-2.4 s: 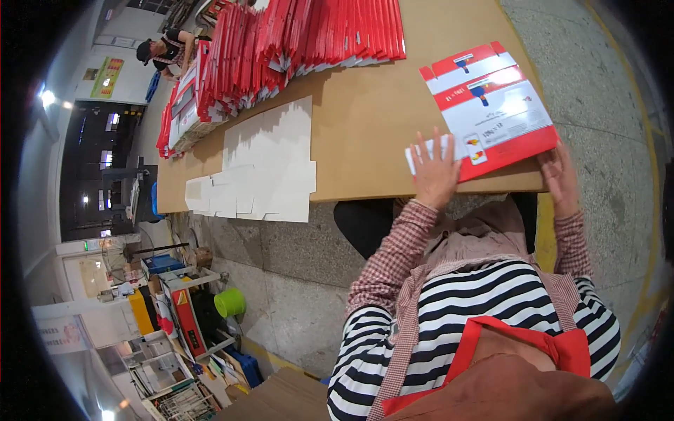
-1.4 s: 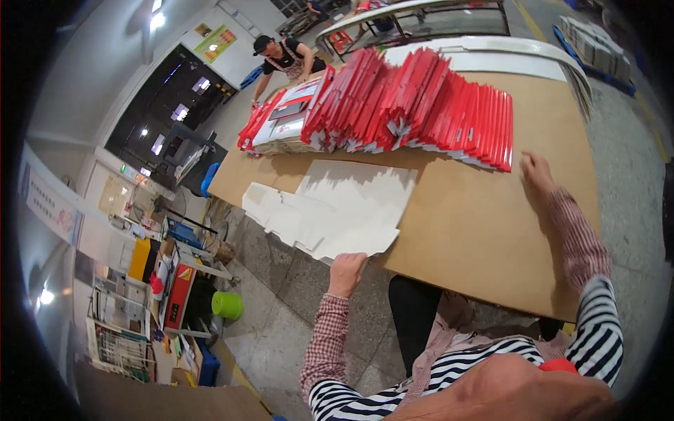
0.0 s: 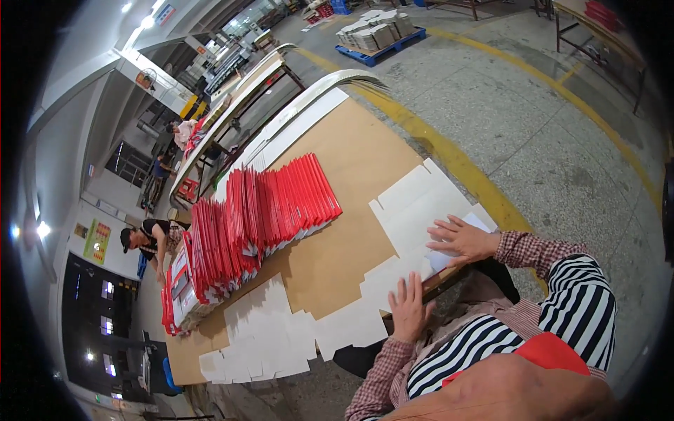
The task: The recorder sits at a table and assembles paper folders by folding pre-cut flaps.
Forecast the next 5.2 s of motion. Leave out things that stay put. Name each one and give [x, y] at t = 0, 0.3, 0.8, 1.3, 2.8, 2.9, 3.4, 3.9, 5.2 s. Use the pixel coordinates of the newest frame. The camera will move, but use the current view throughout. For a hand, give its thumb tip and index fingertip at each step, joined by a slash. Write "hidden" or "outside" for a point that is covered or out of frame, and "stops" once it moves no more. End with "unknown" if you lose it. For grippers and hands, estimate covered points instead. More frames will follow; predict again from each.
red and white paper folder: [409, 240] [411, 238] [418, 232] [400, 244] [401, 255] [399, 257] [404, 255] [400, 251] [402, 240]
left hand: [422, 296]/[417, 278] [394, 297]/[389, 290] [439, 296]/[430, 264] [398, 322]/[392, 307] [337, 348]/[334, 347] [337, 350]/[337, 346] [341, 334]/[342, 336] [348, 334]/[342, 329] [414, 299]/[378, 277]
right hand: [447, 265]/[429, 242] [447, 263]/[432, 246] [491, 208]/[492, 189] [427, 277]/[399, 268] [410, 314]/[389, 303] [410, 315]/[389, 303] [410, 312]/[386, 299] [417, 312]/[391, 306] [420, 294]/[403, 271]

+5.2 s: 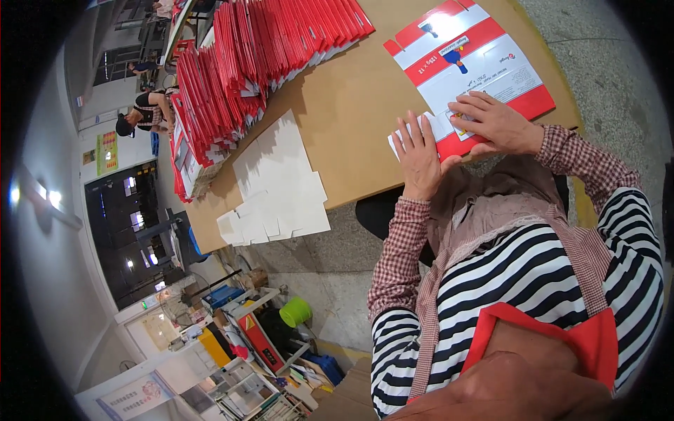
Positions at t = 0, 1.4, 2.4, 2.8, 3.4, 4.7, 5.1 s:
red and white paper folder: [469, 80] [351, 2] outside stops
red and white paper folder: [276, 189] [276, 189] [480, 87] [473, 71] [476, 73] [449, 55] [449, 79]
left hand: [462, 157]/[421, 118] [331, 197]/[313, 197] [477, 154]/[483, 133] [473, 121]/[465, 124] [464, 157]/[468, 132] [409, 164]/[404, 161] [390, 164]/[378, 165]
right hand: [473, 154]/[456, 119] outside [566, 125]/[565, 117] [531, 89]/[529, 56] [517, 135]/[502, 93] [491, 121]/[475, 81] [468, 135]/[463, 118]

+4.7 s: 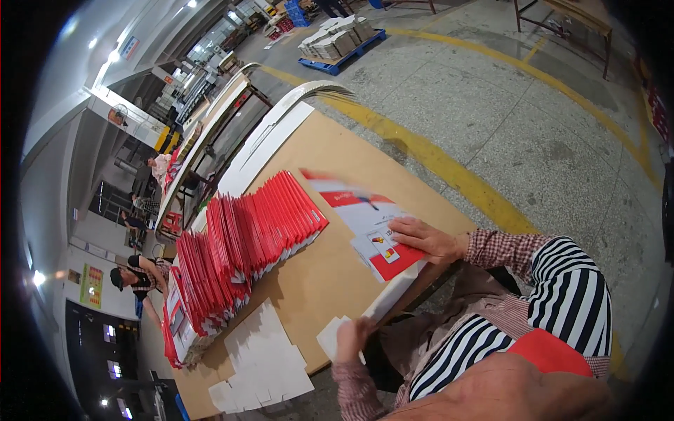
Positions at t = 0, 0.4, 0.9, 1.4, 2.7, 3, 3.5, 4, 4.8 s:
red and white paper folder: [374, 232] [382, 249] [393, 244] [394, 239] [388, 215] [381, 217] [308, 194] stops
red and white paper folder: [261, 363] [261, 363] [261, 363] [261, 363] [261, 363] [261, 363] [262, 358] [374, 292] [401, 243]
left hand: [371, 323]/[367, 322] [357, 327]/[348, 331] [370, 354]/[353, 347] [396, 309]/[369, 295] [434, 269]/[410, 253] [341, 335]/[314, 337] [309, 385]/[303, 381] [428, 299]/[413, 295] [425, 270]/[410, 254]
right hand: [414, 266]/[390, 245] [405, 284]/[398, 273] [402, 320]/[386, 313] [414, 313]/[394, 304] [434, 249]/[428, 224] [412, 172]/[395, 160] [328, 198]/[325, 195] [464, 236]/[457, 233] [433, 250]/[414, 230]

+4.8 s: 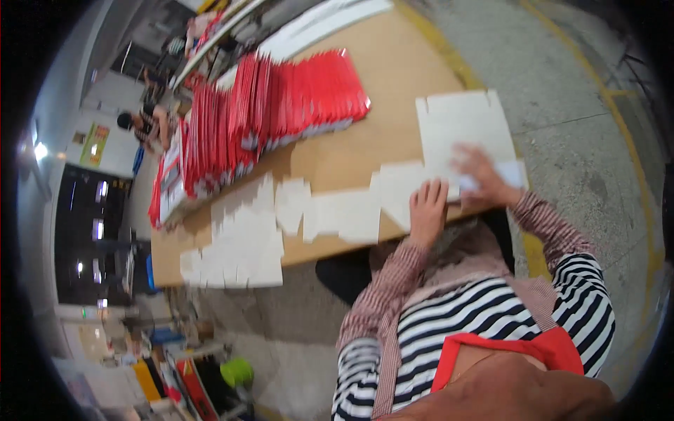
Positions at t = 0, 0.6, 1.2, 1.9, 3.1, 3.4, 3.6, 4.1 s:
red and white paper folder: [442, 168] [446, 167] [432, 163] [422, 175] [424, 165] [424, 167] [427, 165] [433, 135]
left hand: [445, 207]/[440, 184] [445, 230]/[446, 202] [448, 249]/[434, 214] [371, 239]/[364, 236] [417, 236]/[385, 195] [415, 224]/[389, 195] [408, 215]/[393, 191] [436, 208]/[414, 183]
right hand: [464, 192]/[455, 163] [466, 209]/[456, 185] [452, 206]/[432, 178] [428, 218]/[420, 204] [435, 211]/[415, 188] [433, 224]/[417, 196] [444, 207]/[433, 188] [456, 198]/[457, 172]

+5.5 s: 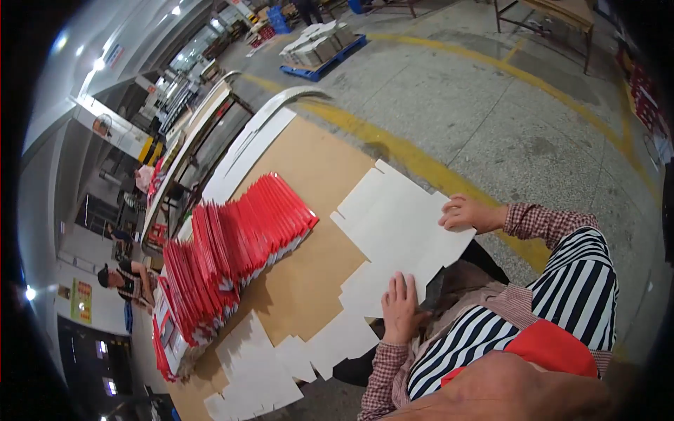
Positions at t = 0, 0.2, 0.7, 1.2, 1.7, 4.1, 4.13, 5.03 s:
red and white paper folder: [390, 240] [391, 239] [388, 236] [389, 237] [405, 220] [376, 255] [374, 256] [367, 249]
left hand: [425, 305]/[412, 274] [407, 289]/[398, 275] [408, 301]/[395, 285] [402, 293]/[377, 281] [444, 279]/[410, 249] [374, 326]/[356, 320] [385, 315]/[365, 306] [385, 296]/[360, 282]
right hand: [458, 235]/[450, 234] [456, 238]/[442, 226] [422, 273]/[403, 262] [420, 276]/[405, 265] [444, 206]/[440, 194] [403, 314]/[379, 312] [405, 313]/[381, 312] [419, 243]/[409, 229]

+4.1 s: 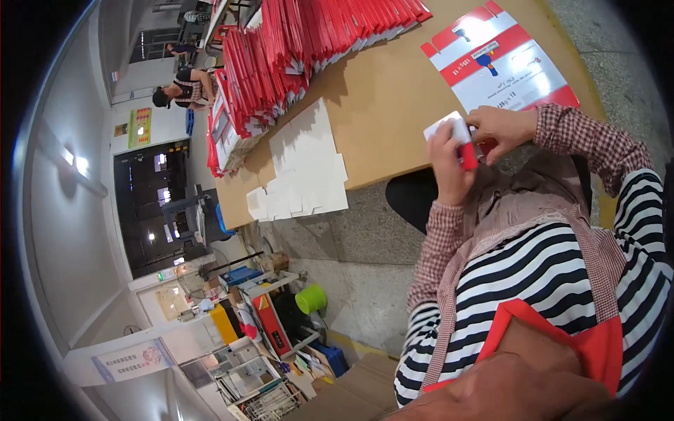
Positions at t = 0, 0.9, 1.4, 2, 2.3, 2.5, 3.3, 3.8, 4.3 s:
red and white paper folder: [497, 82] [491, 70] [499, 34] outside outside stops
red and white paper folder: [303, 168] [303, 168] [303, 168] [303, 168] [303, 168] [299, 181] [326, 183] [327, 166] [531, 70]
stack of white folder blanks: [303, 171] [303, 171] [303, 171] [303, 171] [303, 171] [301, 181] [342, 169] [346, 153] [346, 153]
left hand: [472, 154]/[457, 132] [480, 133]/[460, 102] [508, 128]/[481, 98] [430, 141]/[400, 135] [333, 216]/[339, 216] [320, 205]/[326, 198] [365, 194]/[356, 195] [346, 246]/[334, 246] [507, 161]/[504, 126]
right hand: [494, 164]/[470, 148] [542, 102]/[537, 80] [558, 103]/[549, 76] [408, 3]/outside outside outside [434, 184]/[389, 181] [367, 166]/[370, 160] [585, 130]/[583, 120]

